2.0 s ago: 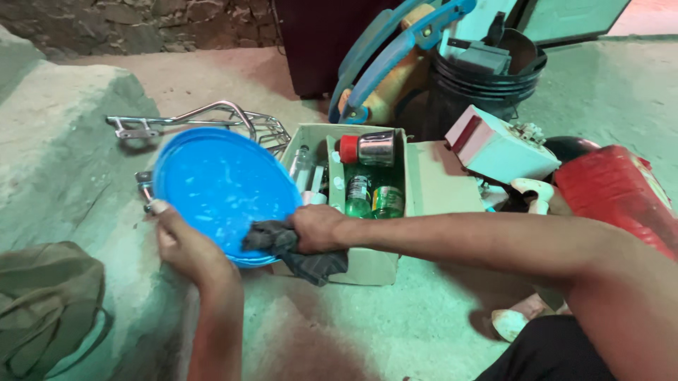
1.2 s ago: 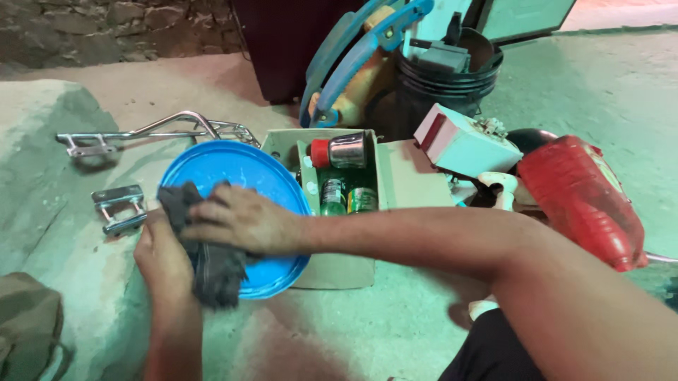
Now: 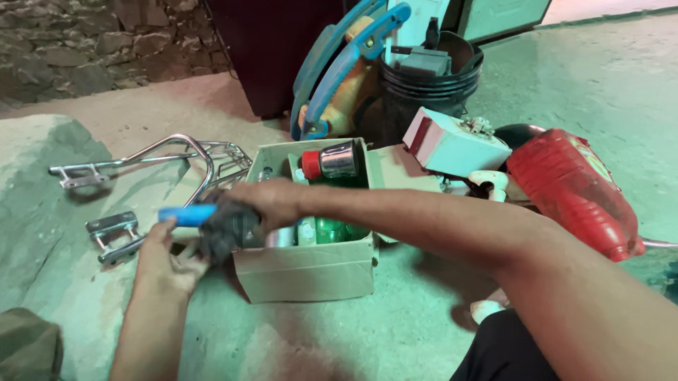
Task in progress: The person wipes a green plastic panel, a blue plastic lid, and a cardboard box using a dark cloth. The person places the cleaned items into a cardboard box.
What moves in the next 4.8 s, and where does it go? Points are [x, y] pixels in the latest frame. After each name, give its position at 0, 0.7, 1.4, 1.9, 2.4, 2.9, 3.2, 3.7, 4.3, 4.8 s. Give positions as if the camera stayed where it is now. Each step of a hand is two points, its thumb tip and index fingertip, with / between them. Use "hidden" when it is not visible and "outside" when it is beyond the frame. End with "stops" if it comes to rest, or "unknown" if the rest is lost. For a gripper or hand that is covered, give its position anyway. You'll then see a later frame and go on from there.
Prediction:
round blue plastic lid: [210, 216] [269, 253] [245, 223] [213, 220] [231, 215] [243, 226] [237, 225] [228, 222] [233, 229] [233, 232]
dark gray cloth: [229, 226] [244, 168] [227, 216] [227, 229] [258, 167] [211, 248] [212, 222] [233, 209] [244, 241] [202, 219]
left hand: [166, 221]/[175, 222] [234, 235]/[222, 212] [168, 217]/[181, 209] [137, 217]/[148, 210] [154, 201]/[164, 199] [172, 216]/[179, 216] [153, 218]/[168, 213] [142, 218]/[156, 214] [154, 223]/[171, 218] [158, 227]/[169, 225]
right hand: [257, 241]/[218, 207] [264, 182]/[231, 160] [260, 232]/[225, 216] [259, 235]/[224, 226] [276, 174]/[261, 162] [228, 245]/[208, 231] [249, 244]/[205, 224] [243, 204]/[239, 190] [244, 230]/[221, 215] [234, 266]/[215, 226]

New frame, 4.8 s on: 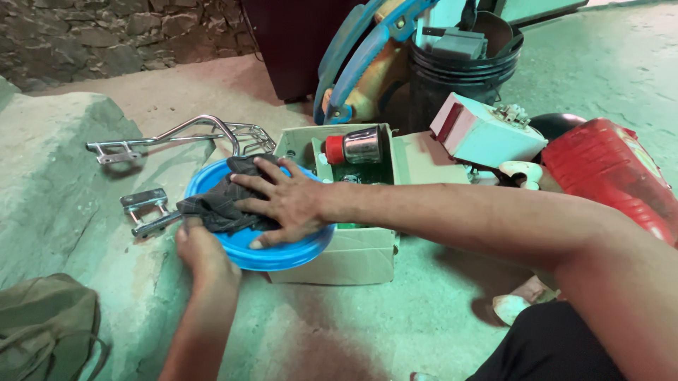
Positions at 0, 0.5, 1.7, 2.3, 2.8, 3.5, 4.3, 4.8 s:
round blue plastic lid: [260, 214] [255, 205] [251, 203] [239, 198] [237, 198] [237, 200] [240, 211] [233, 215]
dark gray cloth: [231, 199] [236, 190] [242, 151] [264, 140] [219, 219] [255, 158] [230, 159] [200, 177]
left hand: [189, 205]/[200, 204] [193, 196]/[199, 193] [170, 202]/[183, 197] [164, 189]/[177, 185] [151, 200]/[169, 197] [150, 194]/[171, 190] [164, 197]/[173, 198] [161, 186]/[168, 190]
right hand: [261, 246]/[243, 206] [261, 204]/[224, 180] [273, 183]/[245, 161] [280, 158]/[254, 135] [256, 244]/[219, 238] [285, 186]/[252, 151] [268, 187]/[231, 154] [232, 194]/[197, 175]

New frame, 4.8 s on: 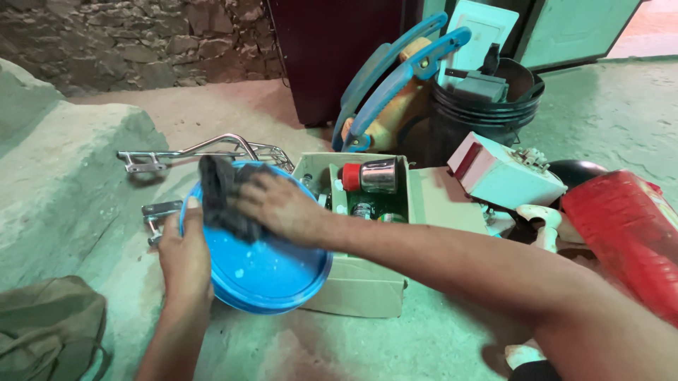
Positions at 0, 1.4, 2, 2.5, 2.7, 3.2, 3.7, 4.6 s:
round blue plastic lid: [256, 237] [275, 236] [261, 227] [278, 243] [257, 218] [273, 228] [281, 232] [254, 235]
dark gray cloth: [230, 198] [241, 231] [303, 196] [263, 177] [299, 175] [233, 227] [290, 173] [242, 257]
left hand: [192, 203]/[198, 207] [203, 207]/[212, 206] [201, 198]/[208, 197] [216, 201]/[225, 204] [183, 193]/[198, 192] [199, 211]/[208, 205] [226, 205]/[227, 208] [183, 210]/[201, 212]
right hand: [258, 217]/[228, 196] [271, 251]/[239, 233] [313, 213]/[312, 195] [285, 203]/[260, 182] [316, 199]/[303, 179] [259, 242]/[237, 226] [300, 197]/[295, 180] [284, 284]/[250, 263]

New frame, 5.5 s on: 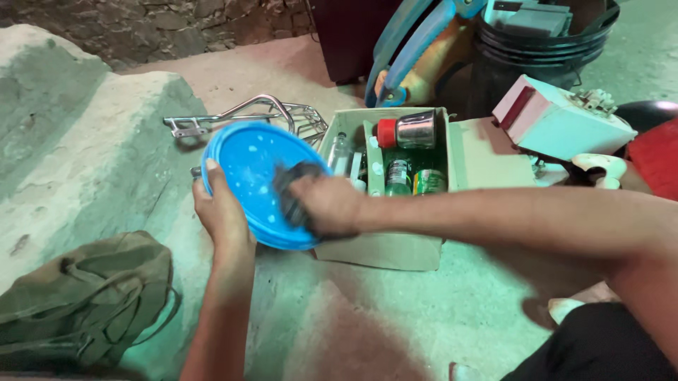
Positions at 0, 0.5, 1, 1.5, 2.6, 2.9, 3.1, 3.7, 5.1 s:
round blue plastic lid: [269, 185] [281, 178] [293, 184] [284, 177] [284, 180] [252, 180] [244, 176] [285, 174] [301, 239]
dark gray cloth: [298, 193] [321, 142] [269, 126] [283, 130] [277, 122] [262, 195] [254, 200] [330, 151] [312, 195]
left hand: [209, 162]/[221, 165] [213, 160]/[224, 158] [233, 158]/[244, 164] [221, 155]/[233, 163] [214, 160]/[223, 160] [175, 177]/[193, 179] [175, 187]/[190, 195] [245, 185]/[198, 186] [280, 204]/[266, 182]
right hand: [312, 216]/[298, 191] [336, 166]/[328, 146] [294, 147]/[276, 125] [300, 158]/[288, 134] [301, 143]/[279, 118] [301, 224]/[274, 195] [280, 234]/[248, 182] [325, 160]/[318, 141] [318, 192]/[290, 172]

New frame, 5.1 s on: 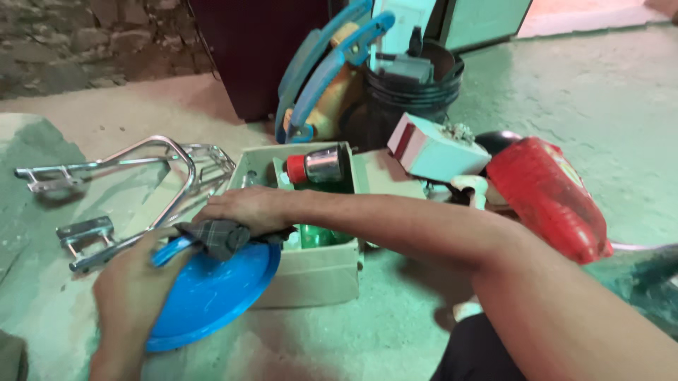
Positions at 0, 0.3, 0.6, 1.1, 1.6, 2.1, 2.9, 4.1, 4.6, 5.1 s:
round blue plastic lid: [215, 288] [213, 278] [223, 275] [225, 276] [229, 270] [234, 192] [266, 221] [287, 209] stops
dark gray cloth: [224, 237] [228, 232] [222, 231] [221, 241] [222, 239] [271, 170] [309, 227] [291, 222] [234, 208] [228, 214]
left hand: [188, 253]/[169, 230] [182, 246]/[160, 225] [182, 249]/[168, 228] [192, 252]/[180, 240] [195, 252]/[190, 243] [211, 222]/[206, 194] [257, 224]/[220, 216] [276, 247]/[261, 219] [223, 209]/[221, 202] [158, 244]/[159, 256]
right hand: [230, 234]/[196, 216] [243, 230]/[203, 215] [240, 229]/[206, 218] [248, 233]/[198, 214] [234, 229]/[190, 221] [256, 184]/[252, 141] [304, 237]/[312, 223] [298, 230]/[285, 216] [231, 194]/[223, 173] [230, 204]/[220, 175]

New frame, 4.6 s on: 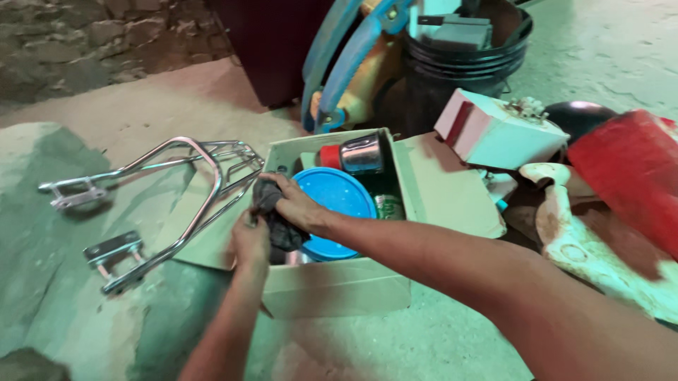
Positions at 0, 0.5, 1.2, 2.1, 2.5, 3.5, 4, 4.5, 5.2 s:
dark gray cloth: [274, 215] [268, 220] [276, 238] [199, 240] [205, 225] [200, 244] [123, 230] [133, 243] [243, 184]
chrome metal luggage rack: [163, 197] [163, 197] [163, 197] [163, 197] [178, 171] [164, 179] [12, 212] [10, 250] [16, 254]
left hand: [263, 213]/[260, 205] [200, 255]/[202, 266] [271, 243]/[277, 250] [175, 255]/[173, 226] [129, 192]/[95, 160] [72, 165]/[51, 169] outside [109, 268]/[86, 239] [218, 207]/[211, 214]
right hand: [270, 200]/[261, 176] [270, 210]/[257, 178] [286, 232]/[256, 207] [192, 222]/[213, 219] [204, 212]/[228, 202] [200, 225]/[221, 218] [132, 228]/[134, 202] [126, 238]/[114, 208] [239, 172]/[242, 147]

